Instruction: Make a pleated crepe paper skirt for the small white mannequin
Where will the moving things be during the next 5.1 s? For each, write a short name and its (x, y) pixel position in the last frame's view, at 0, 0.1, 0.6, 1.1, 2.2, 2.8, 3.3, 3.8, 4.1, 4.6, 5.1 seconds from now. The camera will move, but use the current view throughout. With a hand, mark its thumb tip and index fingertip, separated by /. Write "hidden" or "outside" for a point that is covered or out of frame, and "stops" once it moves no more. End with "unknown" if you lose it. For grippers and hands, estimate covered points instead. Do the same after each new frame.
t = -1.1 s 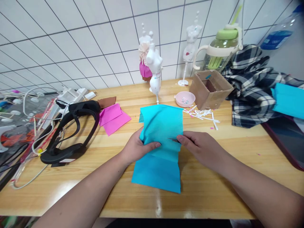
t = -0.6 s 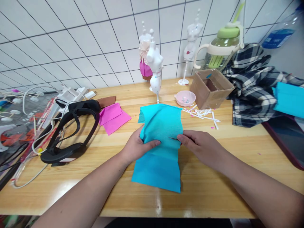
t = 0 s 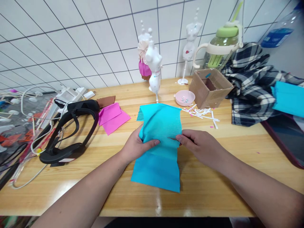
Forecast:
turquoise crepe paper sheet: (158, 148) (158, 148) (159, 149) (159, 150) (159, 150) (161, 153) stops
small metal scissors: (174, 139) (174, 139) (174, 140) (171, 139) (171, 139) (169, 140) (168, 140) (169, 140) (168, 139) (167, 141) (167, 141)
left hand: (160, 142)/(156, 126) (160, 142)/(157, 126) (162, 143)/(158, 126) (162, 143)/(158, 125) (162, 142)/(156, 119) (163, 142)/(154, 118) (164, 142)/(157, 119) (161, 141)/(159, 124) (161, 140)/(159, 125) (163, 142)/(161, 126) (163, 142)/(160, 123)
right hand: (175, 136)/(182, 147) (175, 136)/(182, 147) (174, 136)/(184, 148) (172, 137)/(183, 148) (172, 137)/(182, 148) (169, 137)/(178, 148) (169, 137)/(177, 148) (169, 138)/(177, 148) (170, 137)/(177, 147) (167, 139)/(175, 149) (168, 139)/(176, 149)

